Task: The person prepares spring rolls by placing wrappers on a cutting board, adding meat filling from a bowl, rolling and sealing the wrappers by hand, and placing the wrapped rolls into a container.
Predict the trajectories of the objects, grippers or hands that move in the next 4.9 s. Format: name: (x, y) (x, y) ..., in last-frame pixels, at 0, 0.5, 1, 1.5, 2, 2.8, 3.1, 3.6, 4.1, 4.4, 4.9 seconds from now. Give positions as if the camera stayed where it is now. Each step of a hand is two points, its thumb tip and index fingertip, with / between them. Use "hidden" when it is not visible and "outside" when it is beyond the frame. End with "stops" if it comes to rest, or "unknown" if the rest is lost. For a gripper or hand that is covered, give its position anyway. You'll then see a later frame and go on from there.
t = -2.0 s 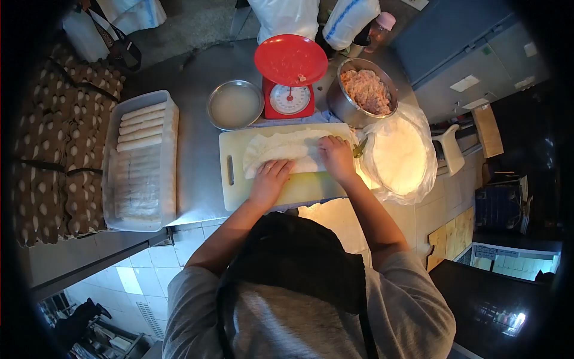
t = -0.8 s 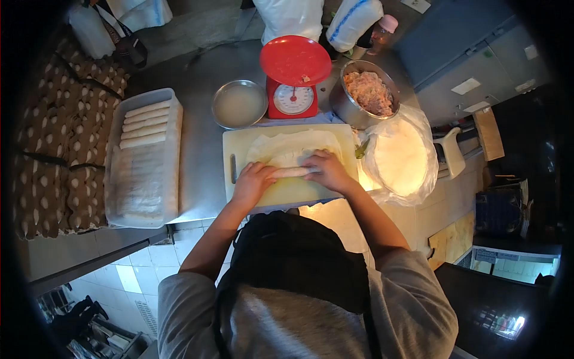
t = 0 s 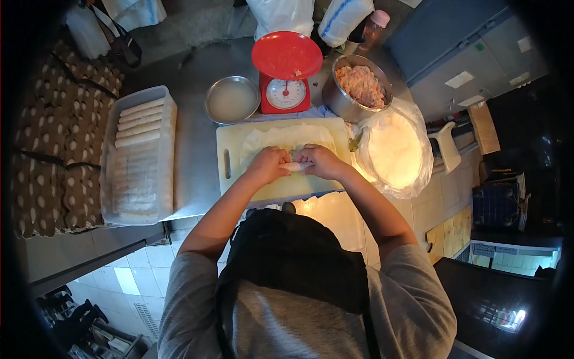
filled spring roll: (292, 165) (291, 165) (281, 169) (297, 169) (291, 169) (288, 148) (290, 146) (288, 143) (288, 141) (287, 149) (287, 154)
left hand: (287, 176)/(287, 163) (283, 177)/(285, 165) (267, 181)/(268, 168) (286, 181)/(286, 166) (276, 179)/(274, 167) (285, 160)/(284, 131) (282, 165)/(287, 144) (258, 154)/(259, 146) (275, 152)/(278, 140) (275, 160)/(276, 146) (258, 169)/(258, 151)
right hand: (306, 175)/(300, 164) (302, 174)/(294, 162) (297, 177)/(291, 164) (318, 179)/(313, 165) (311, 178)/(311, 164) (292, 155)/(294, 127) (303, 167)/(300, 142) (322, 147)/(320, 139) (299, 151)/(295, 138) (300, 155)/(296, 142) (327, 158)/(322, 144)

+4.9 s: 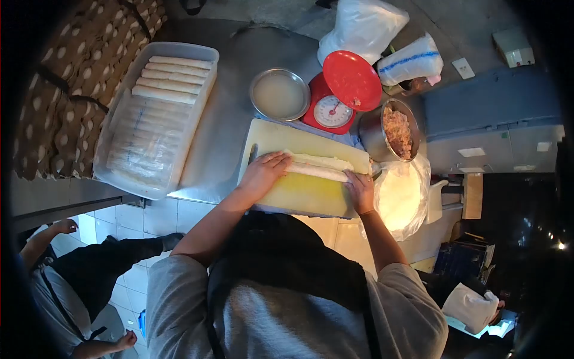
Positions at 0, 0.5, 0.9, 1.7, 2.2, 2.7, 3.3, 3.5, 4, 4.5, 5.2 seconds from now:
filled spring roll: (314, 170) (301, 167) (304, 168) (304, 168) (302, 168) (299, 168) (310, 170) (314, 170) (323, 169) (324, 164) (318, 189)
left hand: (284, 175)/(290, 158) (283, 173)/(286, 149) (283, 174)/(285, 148) (282, 173)/(286, 149) (279, 174)/(278, 144) (281, 174)/(277, 142) (279, 174)/(279, 143) (284, 176)/(284, 144) (294, 171)/(299, 165) (311, 171)/(317, 157) (293, 182)/(295, 177)
right hand: (345, 185)/(347, 172) (264, 122)/(271, 98) (329, 145)/(327, 136) (318, 164)/(328, 143) (297, 113)/(298, 101) (317, 173)/(330, 155) (336, 174)/(350, 161) (340, 173)/(353, 161) (345, 180)/(345, 171) (336, 173)/(336, 161) (343, 194)/(345, 191)

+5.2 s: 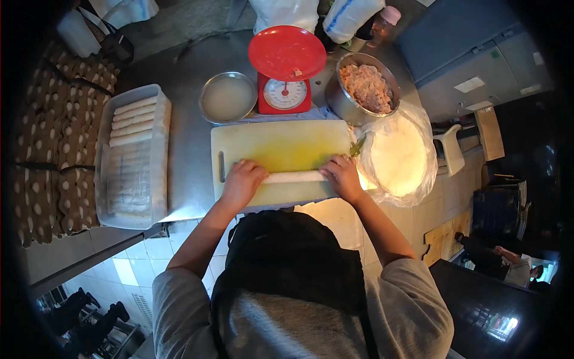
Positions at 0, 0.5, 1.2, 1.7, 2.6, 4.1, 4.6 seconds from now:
filled spring roll: (292, 177) (287, 160) (240, 157) (251, 172) (262, 182) (270, 137) (283, 145)
left hand: (263, 177)/(264, 172) (277, 133)/(278, 122) (263, 163)/(251, 166) (280, 170)/(265, 167) (303, 196)/(286, 194) (253, 123)/(237, 100) (238, 139)/(239, 134)
right hand: (323, 173)/(325, 170) (302, 151)/(301, 144) (260, 184)/(259, 165) (250, 218)/(248, 174) (302, 206)/(270, 175) (276, 171)/(284, 158) (331, 165)/(312, 139)

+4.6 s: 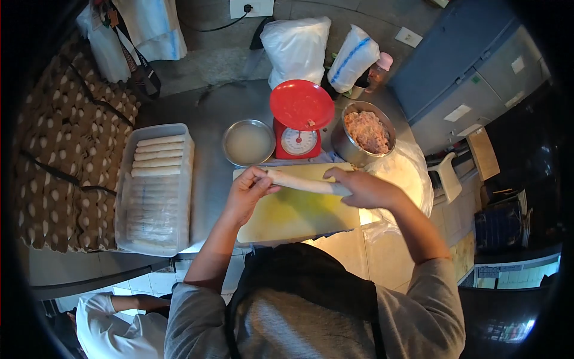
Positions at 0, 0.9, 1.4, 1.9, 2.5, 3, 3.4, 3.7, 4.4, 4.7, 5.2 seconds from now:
filled spring roll: (305, 184) (299, 183) (297, 182) (318, 190) (332, 200) (330, 204) (314, 180) (311, 188) (294, 187) (296, 197) (290, 200)
left hand: (267, 179)/(268, 175) (313, 186)/(306, 185) (316, 189)/(306, 187) (337, 201)/(326, 197) (349, 221)/(334, 214) (350, 220)/(353, 206) (337, 174)/(320, 178) (332, 170)/(316, 181) (313, 171)/(308, 164) (259, 184)/(248, 173) (266, 195)/(261, 191)
right hand: (343, 199)/(327, 179) (301, 219)/(303, 191) (329, 209)/(321, 186) (348, 210)/(328, 192) (376, 186)/(340, 196) (342, 211)/(333, 203) (316, 220)/(315, 189) (307, 221)/(314, 188) (329, 211)/(320, 176) (327, 210)/(319, 191) (307, 210)/(302, 198)

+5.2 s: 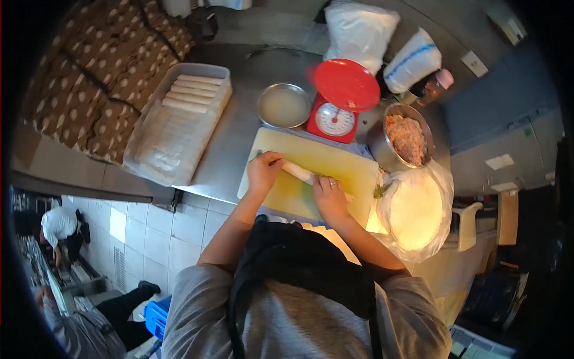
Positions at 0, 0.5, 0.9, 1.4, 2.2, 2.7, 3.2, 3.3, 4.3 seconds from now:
filled spring roll: (304, 175) (299, 180) (177, 113) (180, 110) stops
round spring roll wrapper: (415, 210) (415, 210) (415, 210) (415, 210) (415, 210) (415, 210) (421, 211) (421, 211) (330, 178)
left hand: (282, 161)/(279, 156) (244, 152)/(244, 145) (150, 143)/(152, 136) (169, 120)/(169, 113) (173, 113)/(172, 107) (168, 115)/(167, 104) (282, 125)/(282, 102) (327, 148)/(328, 132) (284, 155)/(292, 158)
right hand: (318, 192)/(317, 178) (301, 183)/(300, 181) (171, 119)/(175, 113) (183, 109)/(184, 103) (196, 104)/(195, 94) (338, 174)/(343, 173) (396, 223)/(405, 213) (400, 219)/(405, 212) (371, 169)/(365, 169)

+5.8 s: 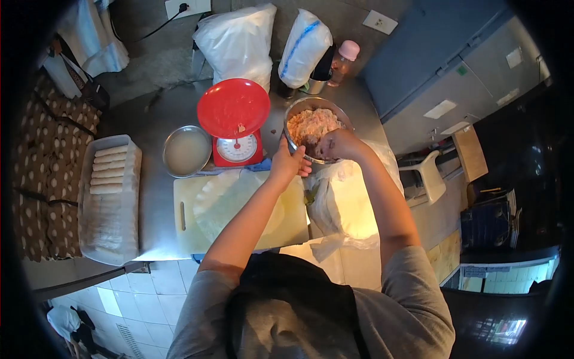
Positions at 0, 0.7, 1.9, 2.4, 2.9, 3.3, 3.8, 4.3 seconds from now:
portion of meat filling: (321, 148) (313, 150) (227, 112) (230, 107) (222, 136) (248, 213) (249, 214) (241, 215)
left hand: (304, 147)/(289, 137) (303, 145)/(289, 138) (202, 243)/(195, 225) (178, 251)/(175, 235) (184, 243)/(184, 228) (248, 224)/(245, 193) (249, 230)/(246, 193) (240, 237)/(227, 206)
right hand: (330, 148)/(325, 146) (315, 157)/(307, 153) (228, 105)/(219, 90) (219, 113)/(224, 89) (221, 155)/(214, 132) (255, 220)/(259, 208) (283, 196)/(288, 194) (274, 196)/(269, 189)

